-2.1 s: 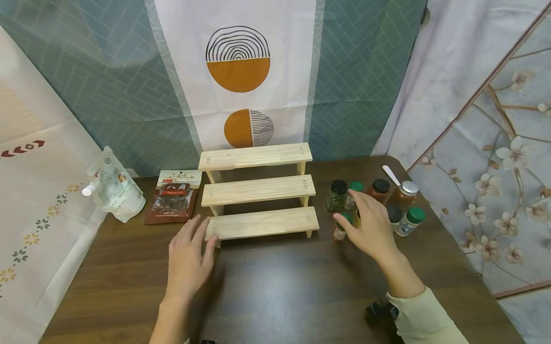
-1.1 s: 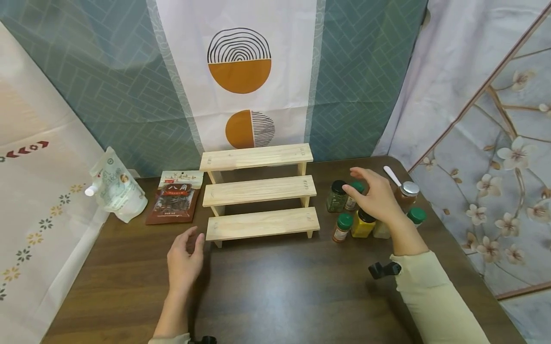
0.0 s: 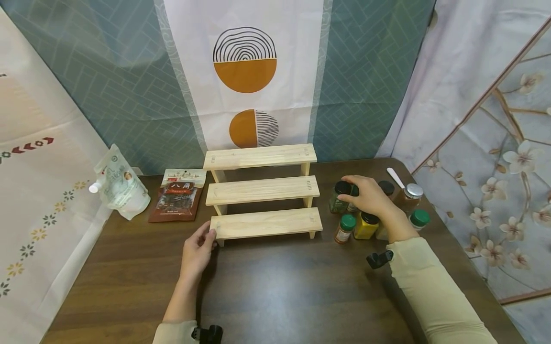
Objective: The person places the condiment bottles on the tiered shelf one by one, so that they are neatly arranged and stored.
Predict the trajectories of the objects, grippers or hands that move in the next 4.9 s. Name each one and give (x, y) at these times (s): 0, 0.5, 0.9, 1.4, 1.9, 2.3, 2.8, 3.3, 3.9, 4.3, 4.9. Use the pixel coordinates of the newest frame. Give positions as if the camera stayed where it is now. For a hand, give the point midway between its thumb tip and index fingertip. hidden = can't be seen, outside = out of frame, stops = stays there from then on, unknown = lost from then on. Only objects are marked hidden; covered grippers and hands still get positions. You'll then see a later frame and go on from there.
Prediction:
black-lidded jar of green herbs: (339, 198) (339, 197) (340, 187) (339, 172) (332, 161) (318, 154) (298, 148) (279, 144) (258, 141) (243, 141) (228, 143)
right hand: (339, 188) (338, 186) (339, 174) (337, 159) (329, 146) (315, 139) (293, 134) (271, 130) (248, 128) (234, 128) (216, 128)

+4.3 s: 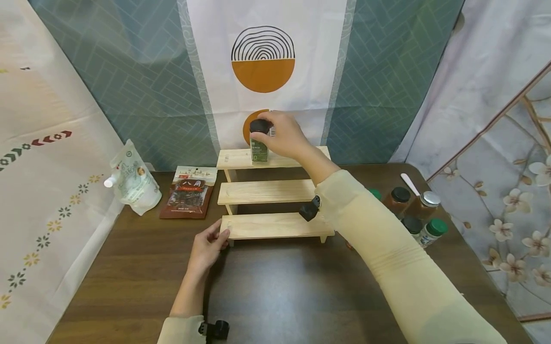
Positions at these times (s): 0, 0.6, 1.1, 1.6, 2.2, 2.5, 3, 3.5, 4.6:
black-lidded jar of green herbs: (259, 141) (244, 143) stops
right hand: (250, 128) (232, 127) (233, 127) (261, 136) (287, 151) (304, 157) (331, 161) (354, 169) (367, 195)

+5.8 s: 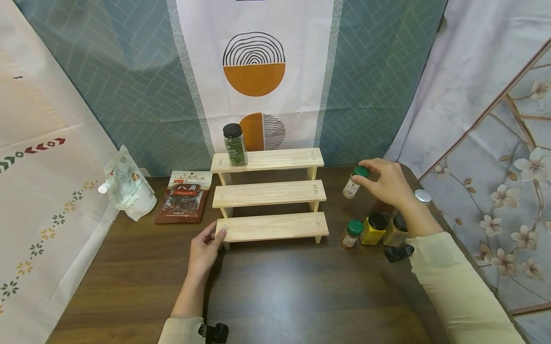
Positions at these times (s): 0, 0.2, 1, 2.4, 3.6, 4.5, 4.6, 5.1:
green-capped bottle of pale spice: (356, 183) (352, 177) (337, 161) (286, 147) (274, 142) stops
right hand: (354, 172) (351, 166) (335, 148) (280, 132) (277, 132) (308, 150) (310, 152) (323, 160)

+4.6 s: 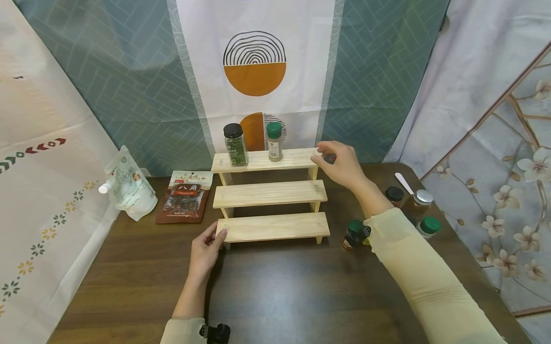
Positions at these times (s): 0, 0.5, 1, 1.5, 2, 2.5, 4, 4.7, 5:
black-lidded jar of red powder: (393, 198) (393, 198) (393, 198) (393, 198) (393, 198) (393, 198) (380, 195) (370, 177) (363, 167)
right hand: (311, 152) (324, 160) (341, 169) (360, 173) (376, 175) (386, 183) (380, 184) (367, 164) (361, 155)

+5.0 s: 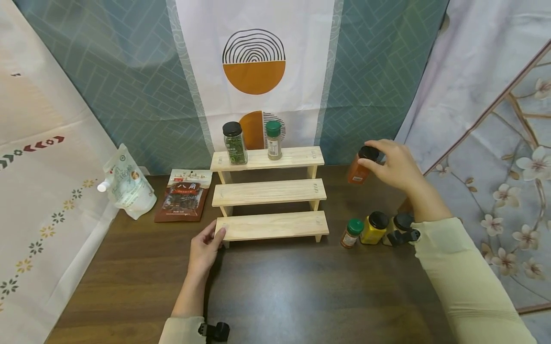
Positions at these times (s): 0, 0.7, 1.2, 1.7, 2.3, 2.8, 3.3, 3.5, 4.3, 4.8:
black-lidded jar of red powder: (362, 165) (343, 148) (324, 139) (306, 141) stops
right hand: (360, 153) (340, 133) (319, 124) (299, 125) (297, 124) (312, 126) (336, 142) (346, 147) (376, 161) (387, 165)

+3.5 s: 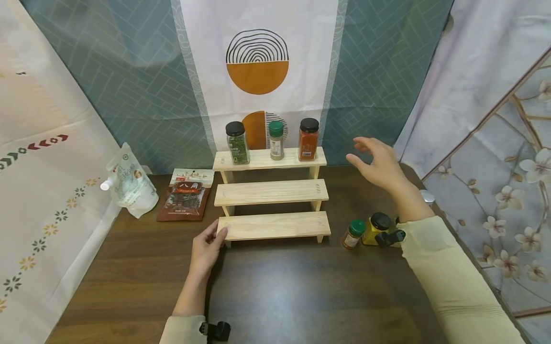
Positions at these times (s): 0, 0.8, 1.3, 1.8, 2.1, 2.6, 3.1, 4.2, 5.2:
silver-lidded jar of brown powder: (426, 198) (426, 198) (426, 198) (426, 198) (426, 198) (426, 198) (426, 198) (409, 201) (401, 188)
right hand: (348, 148) (378, 162) (389, 165) (404, 178) (408, 182) (410, 185) (411, 190) (410, 196) (394, 179)

